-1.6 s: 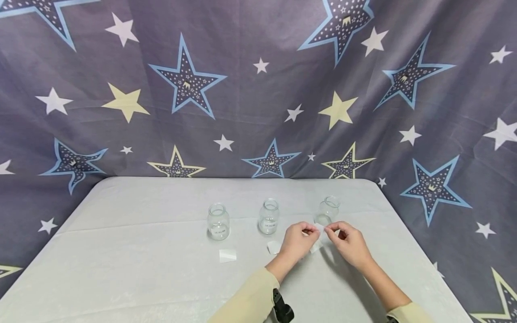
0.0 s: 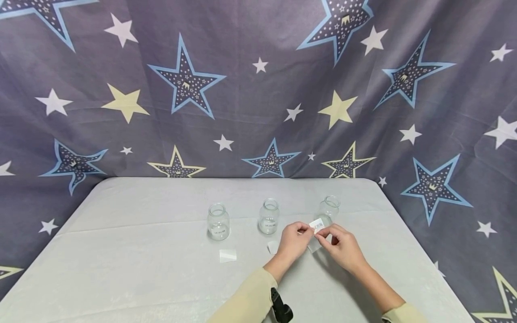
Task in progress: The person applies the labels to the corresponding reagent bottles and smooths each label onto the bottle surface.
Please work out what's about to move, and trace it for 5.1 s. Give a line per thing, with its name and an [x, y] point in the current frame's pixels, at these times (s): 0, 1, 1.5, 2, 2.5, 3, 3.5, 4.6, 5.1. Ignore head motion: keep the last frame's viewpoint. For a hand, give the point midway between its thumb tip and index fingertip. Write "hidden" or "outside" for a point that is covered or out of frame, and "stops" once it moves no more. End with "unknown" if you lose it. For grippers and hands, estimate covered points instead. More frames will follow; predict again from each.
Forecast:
small white label with writing: [317, 225] [323, 228] [325, 225] [327, 223] [329, 220] stops
left hand: [307, 229] [311, 231] [313, 227] [314, 223] [317, 220] [317, 219] [316, 219] [316, 208] [315, 209]
right hand: [312, 237] [324, 228] [327, 228] [327, 224] [329, 222] [330, 220] [332, 219] [329, 212] [332, 212]

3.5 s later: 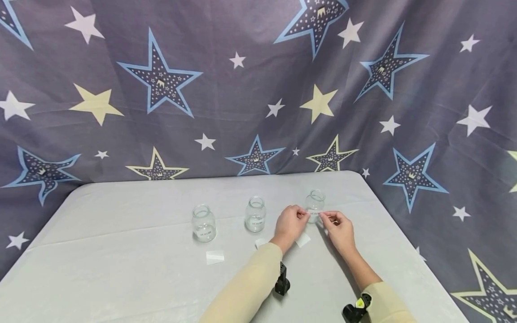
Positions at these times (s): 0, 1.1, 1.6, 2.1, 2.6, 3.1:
left hand: [302, 215] [301, 204] [301, 205] [301, 205] [302, 206] [299, 210]

